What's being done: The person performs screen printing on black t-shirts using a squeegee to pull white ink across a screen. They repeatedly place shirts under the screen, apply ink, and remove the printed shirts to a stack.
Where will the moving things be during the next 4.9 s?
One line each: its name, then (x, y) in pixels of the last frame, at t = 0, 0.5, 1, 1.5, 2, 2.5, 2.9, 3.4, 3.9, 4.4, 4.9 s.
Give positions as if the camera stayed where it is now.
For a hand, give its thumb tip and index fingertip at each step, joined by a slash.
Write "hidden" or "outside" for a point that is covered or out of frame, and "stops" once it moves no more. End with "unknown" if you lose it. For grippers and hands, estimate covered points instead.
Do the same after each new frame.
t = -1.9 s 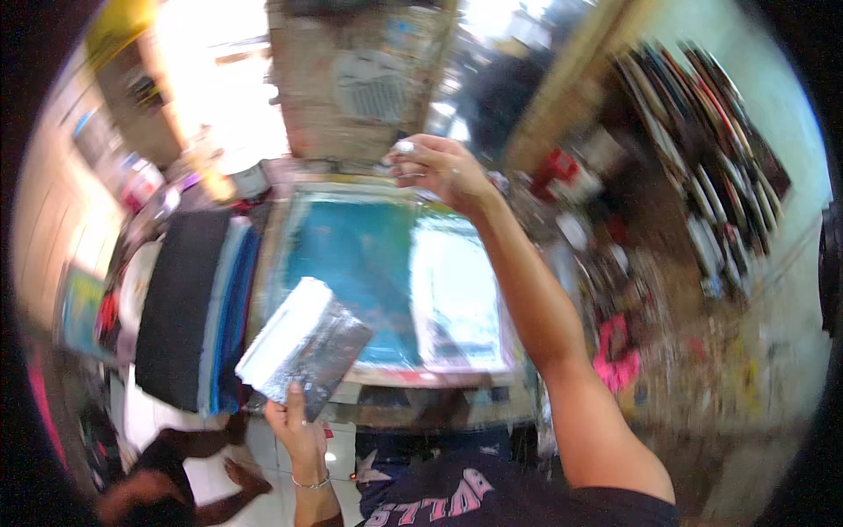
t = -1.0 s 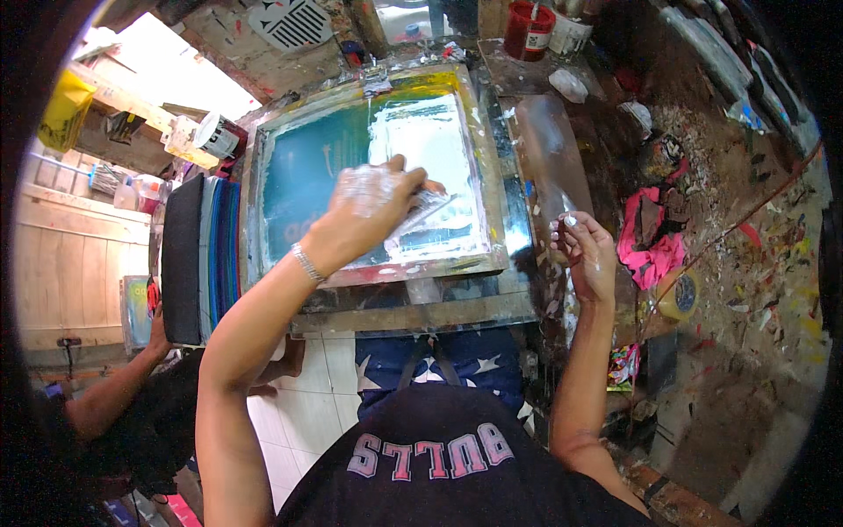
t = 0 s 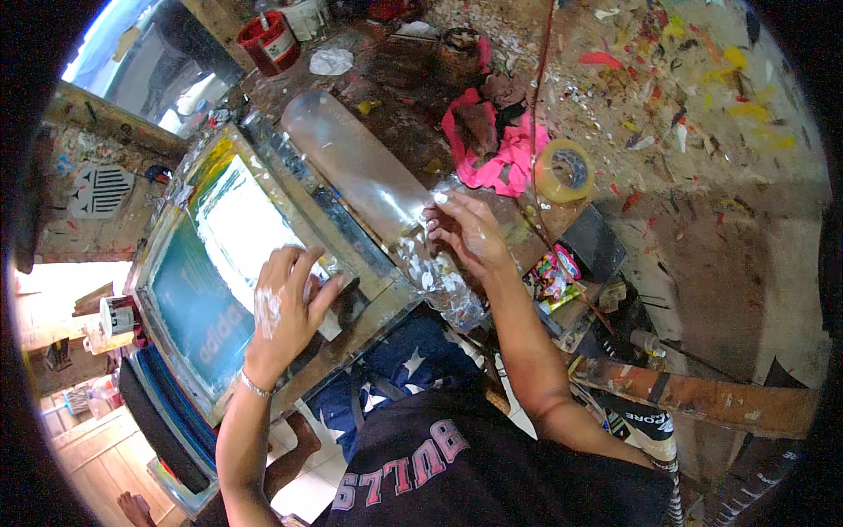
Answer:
wooden squeegee: (320, 292) (309, 300) (299, 307) (288, 315) (288, 315) (288, 315) (288, 315) (288, 315) (288, 315) (292, 311) (211, 298)
small pink rag: (474, 128) (474, 139) (469, 107) (426, 174) (423, 190) (425, 190) (426, 187) (390, 201) (350, 252) (403, 216) (277, 240)
left hand: (342, 283)/(322, 253) (473, 123)/(470, 114) (458, 121)/(445, 116) (424, 201)/(423, 192) (428, 194)/(432, 177) (427, 183)/(433, 176) (423, 192)/(427, 176) (371, 197)/(380, 179) (351, 255)/(367, 248) (310, 335)/(295, 305) (210, 313)/(217, 301)
right hand: (442, 200)/(431, 204) (504, 264)/(489, 267) (492, 233)/(481, 233) (438, 183)/(438, 187) (432, 196)/(442, 199) (434, 198)/(442, 202) (429, 191)/(434, 192) (417, 197)/(413, 184) (376, 258)/(353, 239) (415, 227)/(407, 210) (297, 240)/(281, 224)

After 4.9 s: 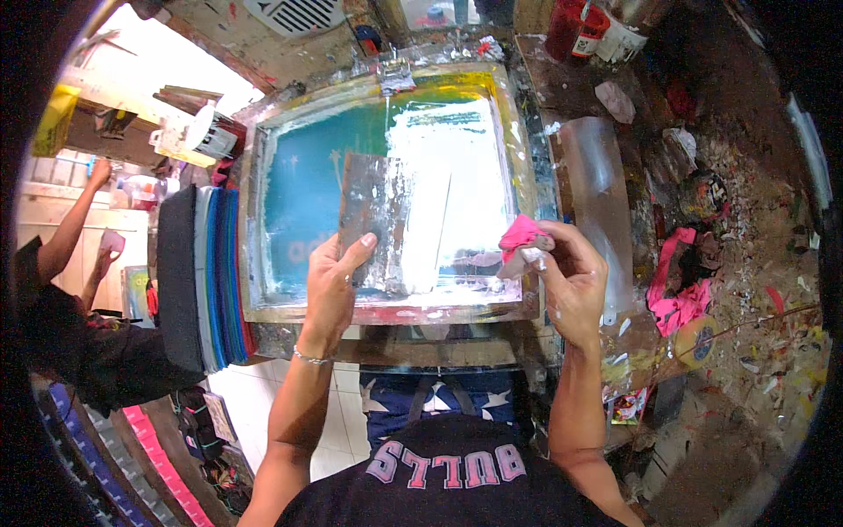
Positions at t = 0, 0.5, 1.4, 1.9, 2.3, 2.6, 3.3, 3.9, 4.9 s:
wooden squeegee: (382, 221) (397, 244) (360, 229) (372, 231) (367, 230) (368, 231) (370, 242) (360, 249) (408, 162)
small pink rag: (523, 241) (435, 192) (401, 267) (418, 247) (403, 223) (406, 217) (403, 189) (181, 159) hidden
left hand: (370, 237)/(379, 226) (385, 260)/(390, 243) (362, 249)/(366, 238) (369, 245)/(373, 239) (376, 247)/(374, 244) (375, 252)/(372, 250) (364, 259)/(363, 256) (366, 265)/(370, 257) (400, 185)/(354, 127)
right hand: (532, 253)/(530, 226) (453, 211)/(446, 182) (423, 289)/(406, 278) (454, 231)/(438, 228) (408, 247)/(407, 216) (423, 236)/(404, 213) (415, 197)/(403, 179) (222, 158)/(175, 162) (461, 171)/(439, 144)

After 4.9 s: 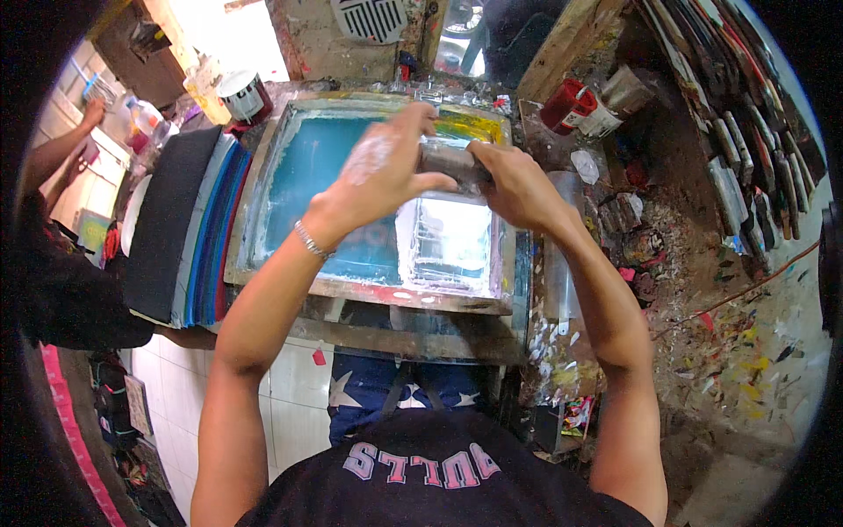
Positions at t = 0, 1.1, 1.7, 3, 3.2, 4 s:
wooden squeegee: (452, 165) (448, 137) (442, 264) (449, 162) (449, 136) (438, 275)
wood-framed teal printing screen: (378, 200) (375, 218) (379, 207) (377, 213) (375, 215) (378, 201)
left hand: (443, 179)/(425, 125) (374, 327)/(374, 299) (372, 317)/(370, 293) (373, 319)/(370, 293) (372, 320)/(370, 294) (377, 306)/(371, 283)
right hand: (482, 184)/(472, 160) (464, 138)/(459, 130) (464, 267)/(460, 258) (470, 163)/(467, 157) (464, 136)/(461, 130) (455, 285)/(454, 272)

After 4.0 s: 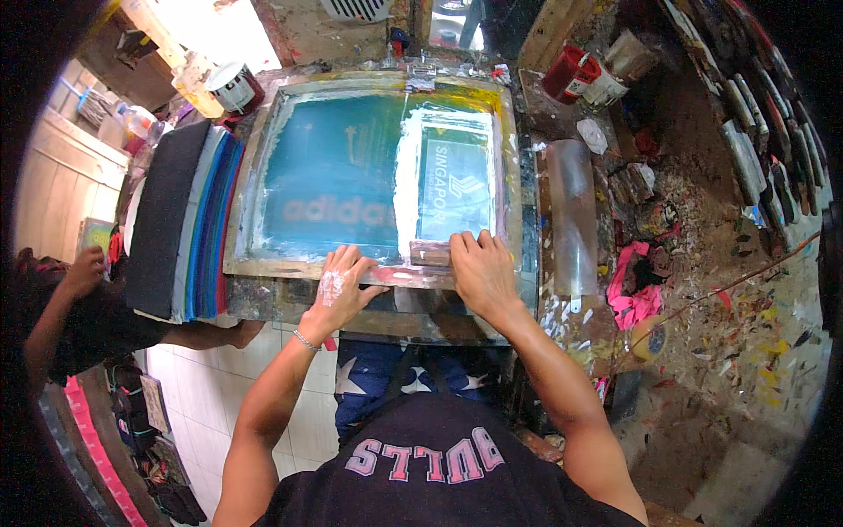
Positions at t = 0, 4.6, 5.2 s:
black fabric piece: (165, 220) (454, 195) (455, 192)
left hand: (380, 289)/(373, 264) (401, 263)/(406, 201) (404, 265)/(406, 201)

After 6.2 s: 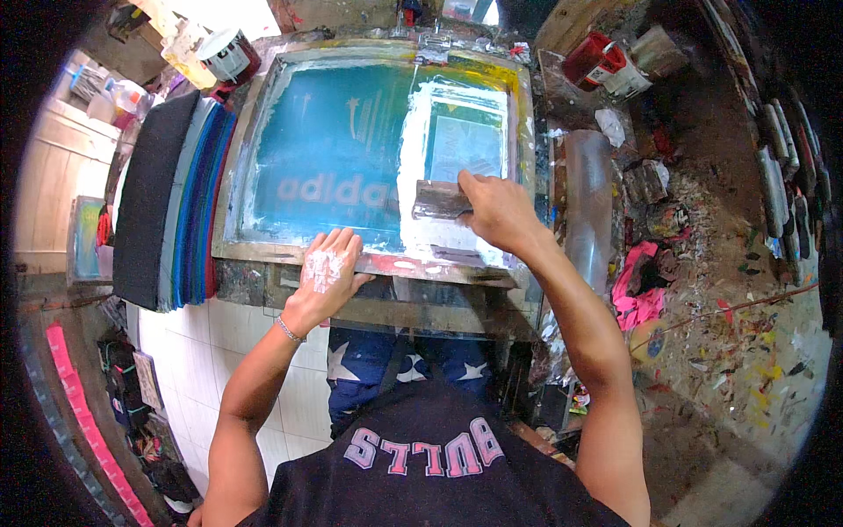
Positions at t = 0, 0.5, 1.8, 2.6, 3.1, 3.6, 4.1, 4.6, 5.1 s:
wooden squeegee: (448, 202) (449, 242) (452, 102) (440, 192) (469, 84) (455, 217) (454, 226) (460, 221) (458, 126)
right hand: (463, 212)/(471, 194) (476, 246)/(472, 235) (472, 109)/(473, 96) (461, 182)/(451, 176) (485, 89)/(476, 77) (479, 217)/(478, 209) (487, 228)/(479, 215) (493, 224)/(488, 212) (479, 134)/(473, 125)

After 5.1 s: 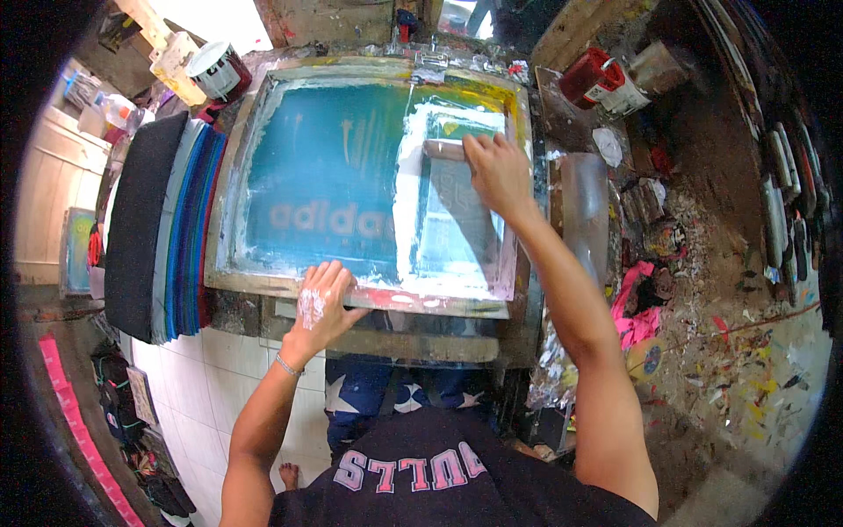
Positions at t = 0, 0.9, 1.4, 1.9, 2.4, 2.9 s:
wooden squeegee: (454, 150) (446, 261) (517, 74) hidden hidden hidden
wood-framed teal printing screen: (373, 182) (378, 182) (389, 117) (386, 41) outside outside
black fabric piece: hidden hidden (468, 258) (463, 195) (428, 208) (152, 259)
left hand: (361, 309)/(349, 287) (364, 299)/(349, 278) (336, 148)/(304, 110) (435, 298)/(442, 274) (332, 248)/(334, 236) (88, 247)/(88, 233)
right hand: (476, 159)/(471, 150) (466, 265)/(466, 256) (519, 101)/(580, 109) unknown

